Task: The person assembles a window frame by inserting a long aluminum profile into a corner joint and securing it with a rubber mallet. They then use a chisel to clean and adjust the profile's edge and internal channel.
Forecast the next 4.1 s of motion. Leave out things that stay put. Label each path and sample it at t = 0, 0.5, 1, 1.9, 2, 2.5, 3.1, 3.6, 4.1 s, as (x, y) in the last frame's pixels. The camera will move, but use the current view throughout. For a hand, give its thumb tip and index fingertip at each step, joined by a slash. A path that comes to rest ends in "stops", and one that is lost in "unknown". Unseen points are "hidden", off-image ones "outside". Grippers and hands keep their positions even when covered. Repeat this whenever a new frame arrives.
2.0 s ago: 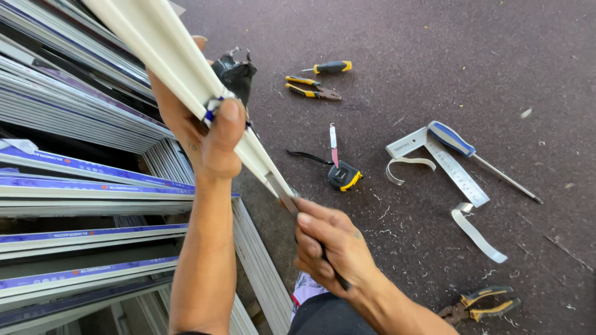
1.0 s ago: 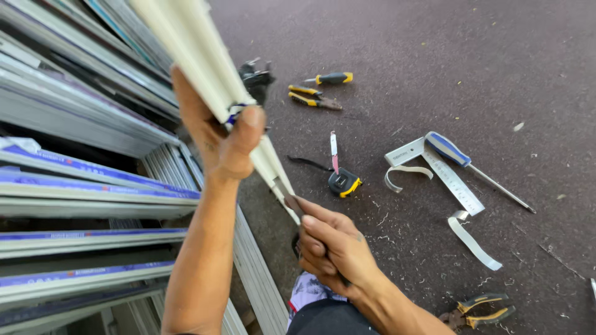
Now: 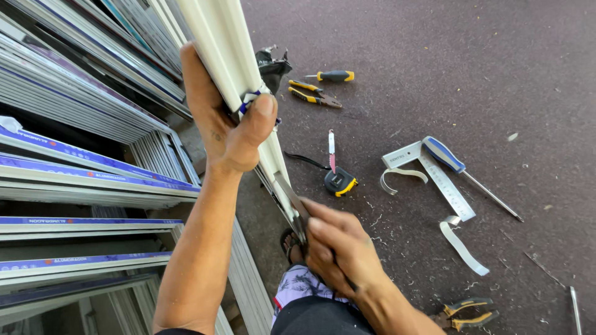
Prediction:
white aluminum window frame: (244, 86) (233, 82) (238, 82) (247, 88) (248, 87) (243, 82) (227, 90) (269, 93) (250, 169)
flat metal file: (302, 212) (355, 209) (306, 222) (299, 207) (303, 212) (307, 220) (295, 210) (317, 219) (352, 214)
left hand: (266, 102)/(232, 60) (262, 95)/(231, 59) (264, 101)/(234, 55) (273, 102)/(238, 57) (269, 100)/(236, 55) (268, 99)/(238, 56) (254, 99)/(218, 50) (303, 119)/(258, 61) (292, 140)/(323, 47)
right hand: (312, 221)/(291, 199) (371, 242)/(339, 203) (323, 231)/(300, 218) (305, 212)/(288, 192) (318, 226)/(298, 206) (323, 235)/(307, 218) (305, 221)/(287, 207) (325, 233)/(315, 219) (362, 236)/(354, 211)

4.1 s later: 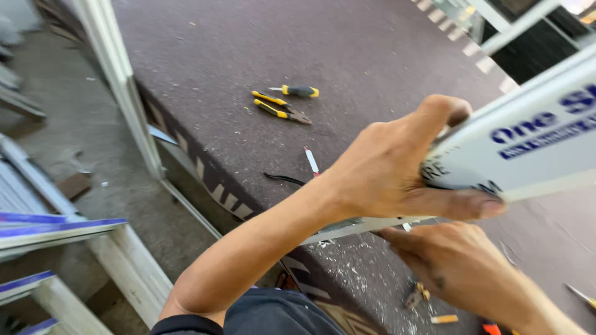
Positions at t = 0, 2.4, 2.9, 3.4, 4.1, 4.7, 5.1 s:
white aluminum window frame: (372, 224) hidden hidden (467, 327) (448, 286) (464, 281) (475, 296)
flat metal file: (384, 236) hidden hidden (281, 278) (351, 262) (355, 295) (373, 283)

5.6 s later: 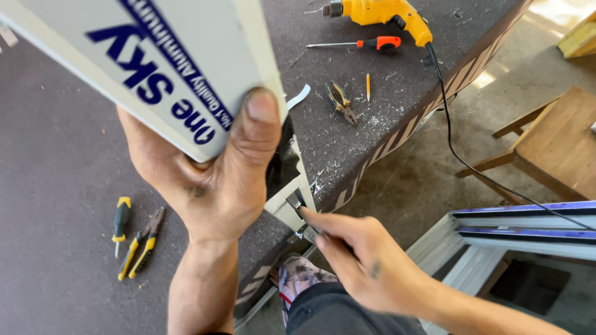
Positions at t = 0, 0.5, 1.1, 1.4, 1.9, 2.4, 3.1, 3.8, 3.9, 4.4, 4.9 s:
white aluminum window frame: (287, 177) (288, 180) (289, 181) (290, 177) (290, 177) (288, 179) (266, 180) (263, 180) (260, 182) (273, 180) (276, 178)
flat metal file: (305, 220) (309, 227) (305, 226) (303, 225) (301, 222) (294, 220) (303, 238) (295, 237) (274, 225) (299, 232) (280, 223)
left hand: (255, 109)/(188, 76) (242, 103)/(178, 71) (237, 108)/(189, 77) (229, 107)/(191, 71) (234, 105)/(208, 76) (230, 108)/(203, 77) (191, 111)/(138, 72) (164, 128)/(139, 85) (163, 128)/(138, 85) (193, 129)/(164, 88) (199, 131)/(162, 82)
right hand: (325, 245)/(304, 216) (328, 250)/(305, 221) (327, 252)/(304, 222) (324, 252)/(303, 222) (324, 252)/(300, 220) (319, 252)/(298, 217) (328, 265)/(312, 240) (298, 255)/(290, 231) (297, 255)/(289, 231) (300, 251)/(295, 230) (297, 248)/(290, 226)

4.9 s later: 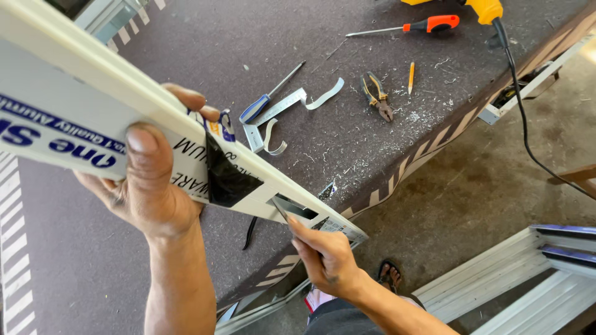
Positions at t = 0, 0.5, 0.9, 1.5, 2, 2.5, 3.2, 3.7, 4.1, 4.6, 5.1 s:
white aluminum window frame: (237, 183) (239, 185) (235, 186) (224, 190) (225, 187) (226, 186) (225, 190) (224, 191) (226, 192) (236, 191) (239, 186)
flat metal file: (287, 220) (291, 221) (290, 215) (304, 213) (308, 211) (310, 222) (319, 224) (310, 213) (322, 235) (296, 216) (307, 229)
left hand: (145, 142)/(128, 98) (147, 136)/(137, 96) (155, 131)/(169, 102) (164, 119)/(139, 76) (178, 112)/(149, 71) (177, 122)/(141, 80) (181, 116)/(142, 72) (170, 128)/(135, 93) (164, 136)/(139, 98) (150, 152)/(156, 108) (144, 151)/(147, 108)
right hand: (303, 245)/(295, 223) (305, 246)/(296, 225) (309, 244)/(299, 223) (320, 240)/(311, 219) (324, 238)/(313, 217) (322, 239)/(313, 219) (324, 240)/(316, 220) (324, 244)/(316, 225) (321, 234)/(312, 217) (312, 243)/(305, 225) (313, 250)/(304, 231)

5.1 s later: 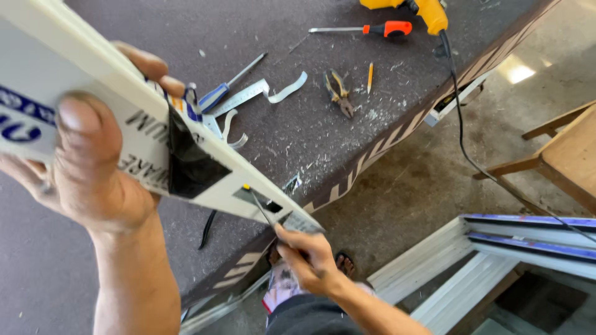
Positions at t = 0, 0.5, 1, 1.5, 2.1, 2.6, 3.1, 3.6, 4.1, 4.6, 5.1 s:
white aluminum window frame: (205, 169) (202, 169) (202, 172) (203, 174) (203, 175) (205, 179) (202, 176) (195, 176) (200, 176) (197, 181) (194, 184)
flat metal file: (270, 221) (256, 217) (257, 218) (257, 218) (247, 212) (274, 218) (277, 223) (282, 231) (284, 226) (284, 222) (279, 214)
left hand: (89, 122)/(92, 73) (90, 128)/(65, 75) (83, 119)/(62, 73) (97, 116)/(93, 72) (90, 115)/(76, 61) (102, 138)/(76, 84) (121, 136)/(78, 88) (129, 121)/(61, 76) (153, 116)/(87, 78) (156, 116)/(84, 66) (133, 110)/(77, 53)
right hand: (276, 243)/(268, 223) (268, 242)/(260, 222) (269, 245)/(263, 225) (261, 244)/(258, 226) (260, 244)/(259, 223) (295, 254)/(287, 236) (294, 253)/(286, 232) (292, 250)/(280, 227) (293, 243)/(281, 221) stops

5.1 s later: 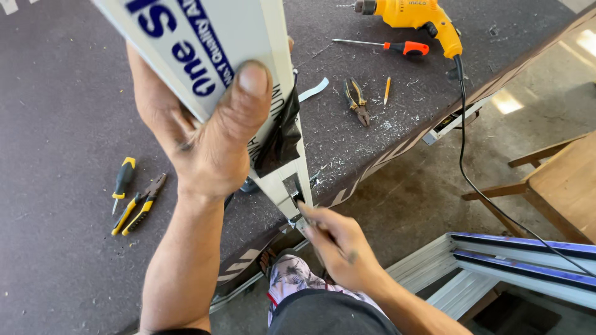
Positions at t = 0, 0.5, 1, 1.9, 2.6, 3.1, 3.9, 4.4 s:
white aluminum window frame: (277, 156) (278, 153) (279, 155) (276, 159) (273, 163) (267, 166) (260, 170) (254, 170)
flat metal file: (299, 207) (296, 203) (299, 213) (306, 219) (313, 222) (313, 216) (290, 228) (288, 220)
left hand: (249, 83)/(201, 29) (246, 80)/(195, 26) (246, 78)/(196, 23) (249, 88)/(221, 61) (266, 81)/(253, 66) unknown
right hand: (311, 234)/(301, 213) (306, 228)/(296, 209) (310, 233)/(301, 212) (316, 240)/(308, 227) (319, 240)/(311, 226) (319, 234)/(311, 223) (303, 259)/(296, 240) (304, 251)/(298, 235)

